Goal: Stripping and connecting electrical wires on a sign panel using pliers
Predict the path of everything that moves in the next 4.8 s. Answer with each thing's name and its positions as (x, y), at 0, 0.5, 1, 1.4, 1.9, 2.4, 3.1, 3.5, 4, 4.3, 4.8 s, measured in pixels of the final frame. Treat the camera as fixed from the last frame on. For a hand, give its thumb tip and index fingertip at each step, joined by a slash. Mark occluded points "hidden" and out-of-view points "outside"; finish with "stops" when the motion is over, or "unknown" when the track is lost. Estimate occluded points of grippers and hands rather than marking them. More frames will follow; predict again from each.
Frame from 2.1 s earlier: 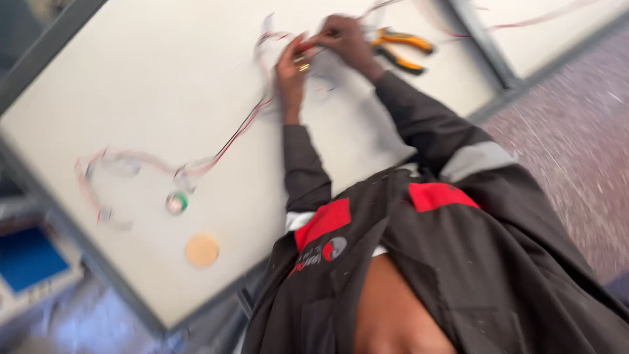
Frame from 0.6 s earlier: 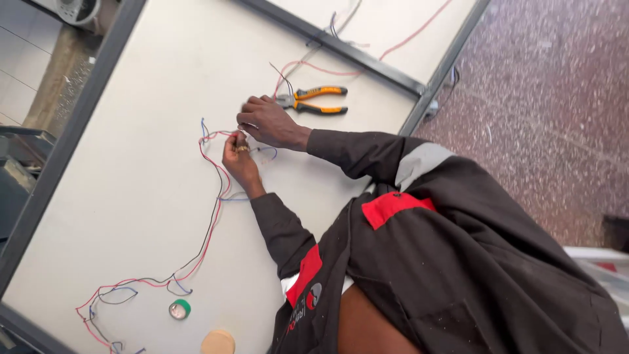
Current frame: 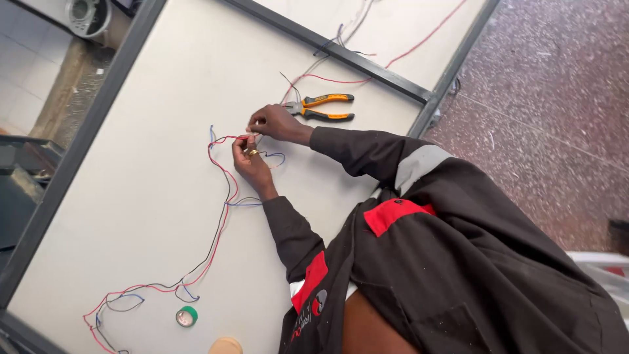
right hand: (249, 128)/(248, 131) (244, 147)/(254, 141) (240, 126)/(249, 127) (244, 124)/(255, 129) (244, 139)/(244, 128) (250, 123)/(258, 128) (251, 140)/(248, 136) (246, 127)/(253, 131) (250, 123)/(253, 125) (249, 133)/(249, 132) (249, 135)/(252, 137)

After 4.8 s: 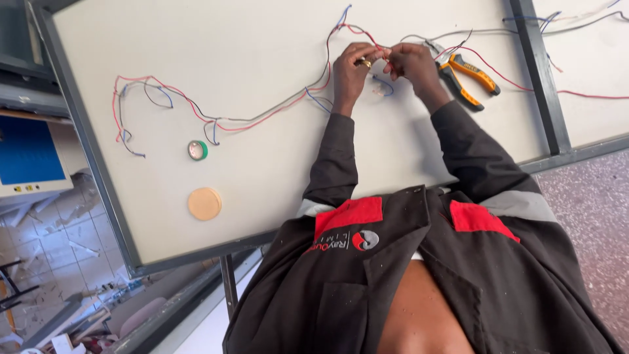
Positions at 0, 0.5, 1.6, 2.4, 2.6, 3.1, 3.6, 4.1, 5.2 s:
red, black and blue wire harness: (375, 43) (376, 40) (377, 42) (379, 46) (387, 50) (383, 52) (384, 50) (377, 55) (358, 37)
left hand: (382, 52)/(383, 50) (381, 45)/(382, 45) (382, 47)/(382, 52) (374, 52)/(380, 51) (369, 51)/(364, 71) (395, 75)/(405, 67) (392, 55)/(392, 44) (387, 50)/(391, 50) (381, 52)/(380, 43)
right hand: (384, 53)/(384, 58) (386, 52)/(384, 46) (390, 44)/(389, 66) (407, 52)/(403, 56) (409, 59)/(403, 58) (411, 58)/(404, 62) (400, 54)/(403, 54) (406, 44)/(407, 45) (380, 39)/(390, 40)

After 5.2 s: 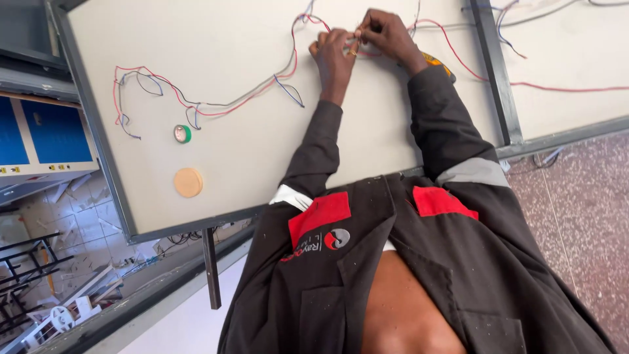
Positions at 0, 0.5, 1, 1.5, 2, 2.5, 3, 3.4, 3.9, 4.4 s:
red, black and blue wire harness: (332, 30) (344, 32) (353, 32) (353, 30) (352, 28) stops
left hand: (358, 44)/(356, 35) (370, 42)/(366, 41) (375, 40)/(378, 36) (369, 47)/(377, 38) (367, 42)/(374, 38) (367, 40)/(377, 30) (367, 46)/(376, 36) (363, 45)/(367, 42) (359, 43)/(374, 29) (363, 48)/(371, 34)
right hand: (352, 31)/(361, 32) (363, 27)/(369, 29) (376, 29)/(382, 41) (379, 42)/(383, 36) (382, 22)/(387, 27) (387, 33)/(402, 34) (372, 42)/(372, 42) (376, 27)/(383, 33) (379, 36)/(397, 40) (366, 42)/(383, 32)

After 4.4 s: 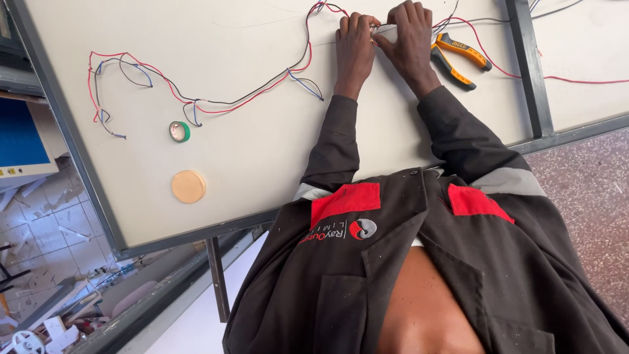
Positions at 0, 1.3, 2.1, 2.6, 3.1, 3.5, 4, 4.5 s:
orange and black pliers: (450, 52) (450, 52) (450, 52) (439, 41) (456, 48) (445, 89) (459, 79) (440, 56)
red, black and blue wire harness: (352, 17) (352, 13) (349, 11) (370, 27) (377, 25) stops
left hand: (366, 39)/(376, 23) (372, 18)/(377, 19) (369, 22)/(371, 22) (372, 15)/(372, 18) (373, 15)/(377, 14) (376, 12)/(376, 11) (371, 10)/(374, 10) (372, 10)/(374, 10)
right hand: (371, 33)/(391, 22) (387, 24)/(383, 29) (377, 20)/(379, 25) (437, 84)/(459, 60) (453, 86)/(459, 79) (437, 135)/(448, 117) (453, 101)/(446, 99) (428, 86)/(417, 71)

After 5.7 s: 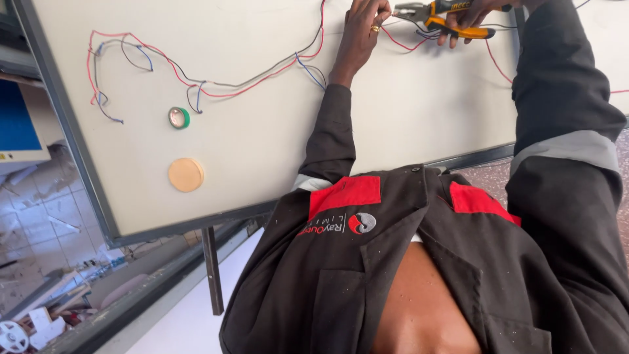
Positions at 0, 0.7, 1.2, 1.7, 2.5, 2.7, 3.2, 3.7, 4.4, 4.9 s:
orange and black pliers: (440, 17) (403, 63) (401, 61) (420, 36) (427, 24) (428, 19) (431, 17) (428, 21) (419, 32) (418, 31)
red, black and blue wire harness: (383, 28) (363, 15) (355, 15) (378, 26) (384, 26) stops
left hand: (384, 13)/(386, 19) (377, 24)/(382, 20) (382, 19)/(382, 20) (378, 11)/(377, 9) (381, 6)/(380, 12) (380, 3)/(381, 6) (382, 2)/(389, 2) (381, 2)/(385, 2) (378, 1)/outside (380, 0)/(380, 0)
right hand: (461, 34)/(446, 35) (397, 78)/(387, 73) (397, 74)/(395, 79) (427, 58)/(415, 51) (429, 41)/(422, 23) (428, 30)/(422, 18) (439, 44)/(423, 15) (430, 46)/(420, 17) (415, 54)/(419, 37) (412, 51)/(419, 35)

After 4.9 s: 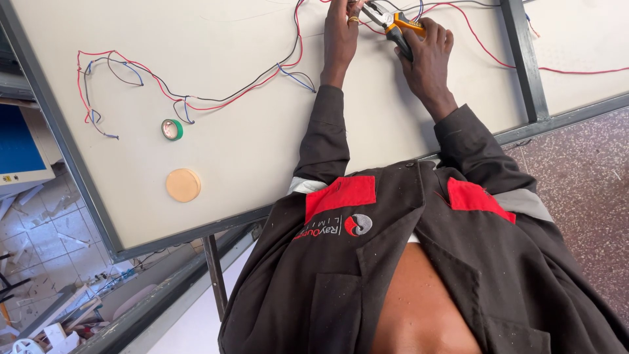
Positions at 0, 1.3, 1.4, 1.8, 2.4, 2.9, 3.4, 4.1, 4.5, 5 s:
orange and black pliers: (399, 29) (397, 51) (398, 47) (401, 27) (406, 38) (406, 95) (437, 75) (431, 72) (460, 70) (433, 47)
red, black and blue wire harness: (364, 23) (361, 26) (364, 23) (363, 22) (364, 25) (360, 24) (378, 23) (386, 23) (388, 8) (392, 4)
left hand: (359, 1)/(359, 1) (353, 23)/(357, 18) (353, 17)/(358, 19) (352, 11)/(354, 12) (355, 11)/(360, 12) (356, 12)/(335, 4) (378, 16)/(389, 20) (378, 16)/(393, 22) (374, 2)/(393, 3) outside/(387, 6)
right hand: (396, 49)/(402, 33) (397, 78)/(390, 62) (399, 73)/(401, 54) (401, 54)/(403, 34) (409, 48)/(407, 56) (409, 116)/(411, 110) (433, 92)/(429, 84) (429, 91)/(423, 82) (456, 77)/(443, 78) (421, 58)/(414, 64)

